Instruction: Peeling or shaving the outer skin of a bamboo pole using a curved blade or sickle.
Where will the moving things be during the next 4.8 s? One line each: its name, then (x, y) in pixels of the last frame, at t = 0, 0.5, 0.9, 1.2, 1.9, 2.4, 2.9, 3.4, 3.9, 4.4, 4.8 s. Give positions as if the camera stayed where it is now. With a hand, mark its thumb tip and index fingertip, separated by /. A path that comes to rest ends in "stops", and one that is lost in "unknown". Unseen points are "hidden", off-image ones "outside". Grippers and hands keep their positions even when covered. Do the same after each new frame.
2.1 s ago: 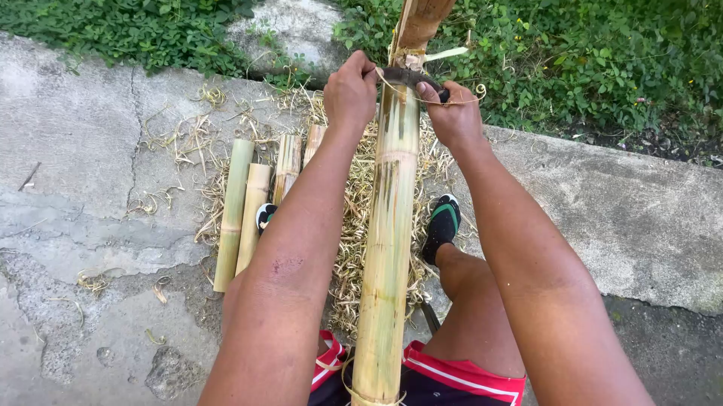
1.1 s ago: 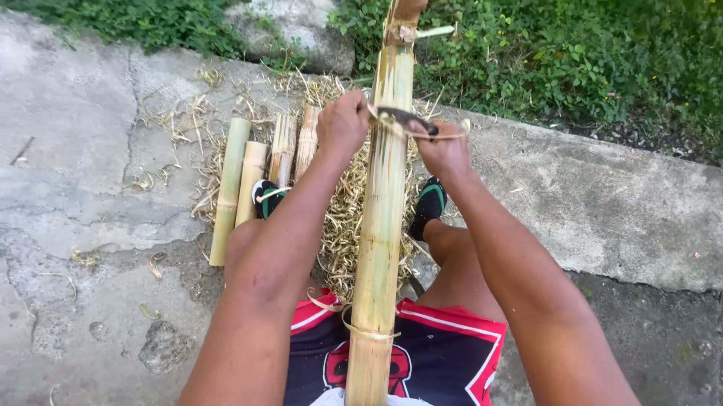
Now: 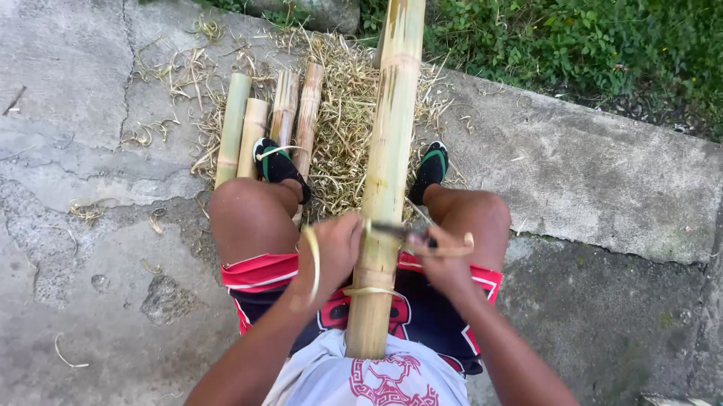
curved sickle with black handle: (400, 231) (411, 138) (392, 283) (464, 183) (405, 14) (408, 8) (406, 84) (384, 244) (411, 25) (406, 14) (394, 107)
left hand: (362, 224)/(357, 227) (379, 123)/(371, 130) (349, 285)/(344, 287) (326, 184)/(314, 154) (381, 4)/(374, 12) outside/(371, 9) (375, 79)/(364, 86) (352, 244)/(341, 248) (383, 18)/(372, 24) (375, 6)/(363, 16) (363, 95)/(350, 106)
right hand: (410, 239)/(425, 247) (418, 147)/(427, 164) (404, 284)/(418, 289) (465, 193)/(446, 216) (417, 21)/(434, 47) (419, 18)/(431, 43) (415, 96)/(427, 105) (393, 248)/(405, 251) (425, 34)/(438, 60) (414, 21)/(432, 48) (405, 112)/(422, 134)

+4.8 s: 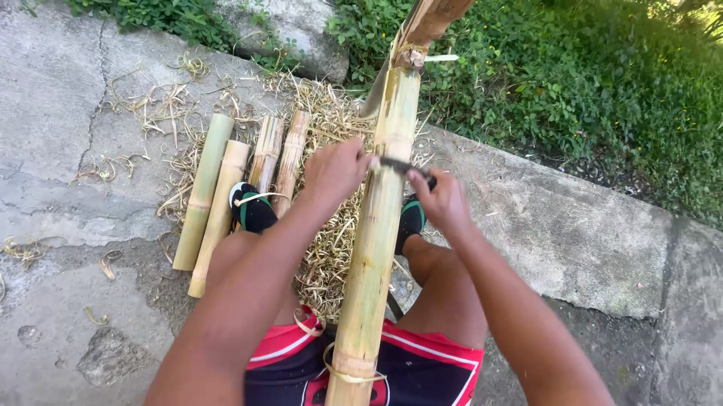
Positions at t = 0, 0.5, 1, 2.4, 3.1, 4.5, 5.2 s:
curved sickle with black handle: (401, 167) (382, 258) (384, 225) (452, 228) (428, 79) (435, 90) (417, 129)
left hand: (373, 154)/(359, 162) (346, 255)/(338, 264) (356, 218)/(343, 222) (402, 265)/(390, 246) (412, 61)/(398, 62) (421, 69)/(405, 70) (397, 115)/(379, 119)
right hand: (411, 173)/(423, 193) (395, 262)/(404, 257) (395, 229)/(407, 228) (475, 257)/(457, 274) (436, 91)/(439, 114) (440, 103)/(435, 121) (423, 139)/(425, 160)

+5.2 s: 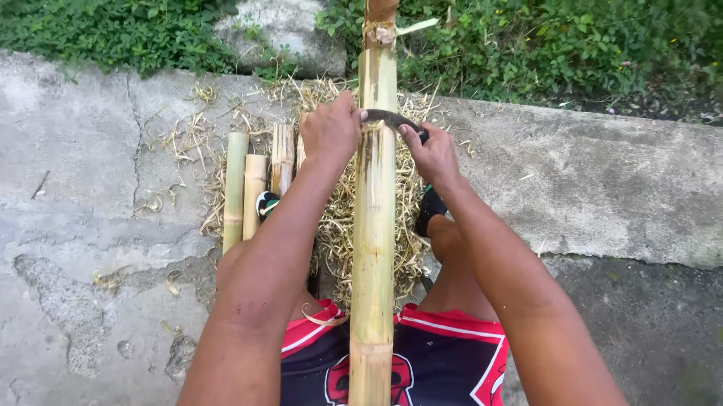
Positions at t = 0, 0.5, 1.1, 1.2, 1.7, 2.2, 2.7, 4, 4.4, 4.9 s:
curved sickle with black handle: (393, 118) (398, 164) (387, 195) (387, 155) (384, 129) (379, 303) (376, 155) (375, 163) (373, 59) (376, 91)
left hand: (366, 110)/(350, 119) (366, 159)/(353, 167) (353, 195)/(344, 197) (351, 155)/(342, 157) (354, 127)/(341, 135) (343, 307)/(333, 317) (344, 153)/(335, 161) (338, 173)/(334, 181) (345, 64)/(334, 70) (340, 90)/(331, 99)
right hand: (401, 128)/(414, 146) (408, 174)/(420, 190) (401, 198)/(418, 211) (399, 160)/(416, 176) (394, 137)/(414, 154) (391, 305)/(416, 305) (391, 160)/(412, 177) (387, 167)/(409, 178) (386, 62)/(411, 79) (388, 97)/(411, 117)

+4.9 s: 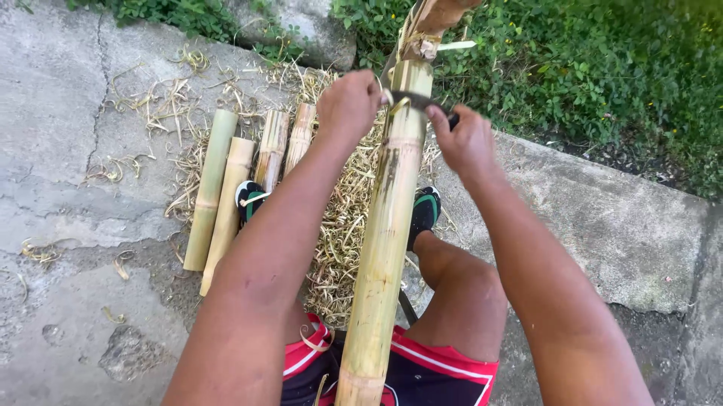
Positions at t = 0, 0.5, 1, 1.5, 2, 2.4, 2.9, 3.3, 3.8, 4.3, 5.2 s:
curved sickle with black handle: (419, 101) (417, 157) (439, 72) (439, 81) (427, 95) (429, 81) (412, 117) (404, 172) (378, 372) (505, 298) (421, 194)
left hand: (382, 92)/(370, 99) (381, 151)/(371, 157) (409, 61)/(396, 61) (407, 66)/(392, 59) (393, 91)/(381, 94) (390, 77)/(377, 80) (372, 117)/(364, 123) (366, 173)/(354, 179) (340, 373)/(330, 370) (408, 255)/(415, 260) (423, 220)/(413, 185)
right hand: (430, 111)/(445, 134) (429, 166)/(444, 182) (448, 79)/(461, 99) (448, 93)/(452, 111) (440, 102)/(452, 121) (438, 91)/(449, 110) (422, 126)/(442, 147) (416, 180)/(435, 198) (396, 375)/(412, 372) (513, 330)/(486, 346) (437, 207)/(429, 224)

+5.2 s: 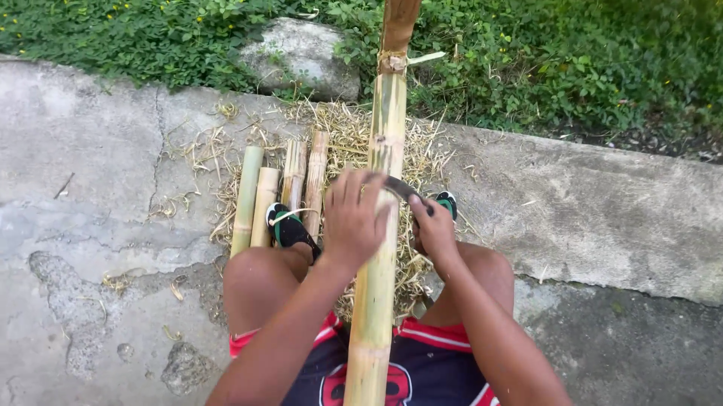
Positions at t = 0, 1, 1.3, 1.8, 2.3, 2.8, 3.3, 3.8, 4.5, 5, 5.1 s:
curved sickle with black handle: (401, 188) (409, 90) (399, 170) (404, 89) (400, 143) (378, 292) (388, 135) (386, 131) (372, 267) (385, 134) (385, 131)
left hand: (391, 204)/(378, 174) (391, 74)/(374, 82) (377, 163)/(361, 163) (388, 76)/(376, 66) (381, 134)/(363, 134) (350, 297)/(331, 301) (362, 130)/(352, 135) (360, 124)/(350, 129) (336, 259)/(329, 264) (358, 123)/(349, 128) (360, 123)/(349, 128)
right hand: (417, 197)/(415, 216) (418, 100)/(422, 123) (410, 173)/(413, 191) (410, 97)/(413, 119) (409, 155)/(411, 169) (388, 293)/(402, 303) (400, 144)/(410, 164) (394, 137)/(410, 156) (386, 266)/(400, 275) (395, 141)/(406, 160) (394, 139)/(403, 153)

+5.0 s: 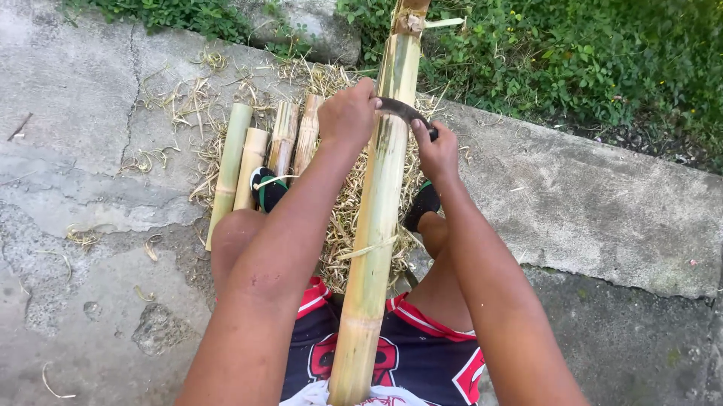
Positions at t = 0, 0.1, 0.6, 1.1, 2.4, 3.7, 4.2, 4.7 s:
curved sickle with black handle: (406, 112) (406, 108) (391, 195) (399, 165) (379, 252) (375, 262) (401, 111) (386, 131)
left hand: (379, 96)/(368, 100) (380, 96)/(367, 100) (359, 186)/(347, 192) (369, 159)/(359, 158) (341, 254)/(337, 261) (337, 260)/(339, 264) (363, 101)/(360, 109) (350, 126)/(347, 132)
right hand: (415, 121)/(421, 140) (414, 118)/(419, 133) (403, 204)/(418, 218) (411, 177)/(424, 192) (395, 255)/(419, 255) (395, 265)/(420, 272) (416, 120)/(434, 142) (398, 136)/(424, 155)

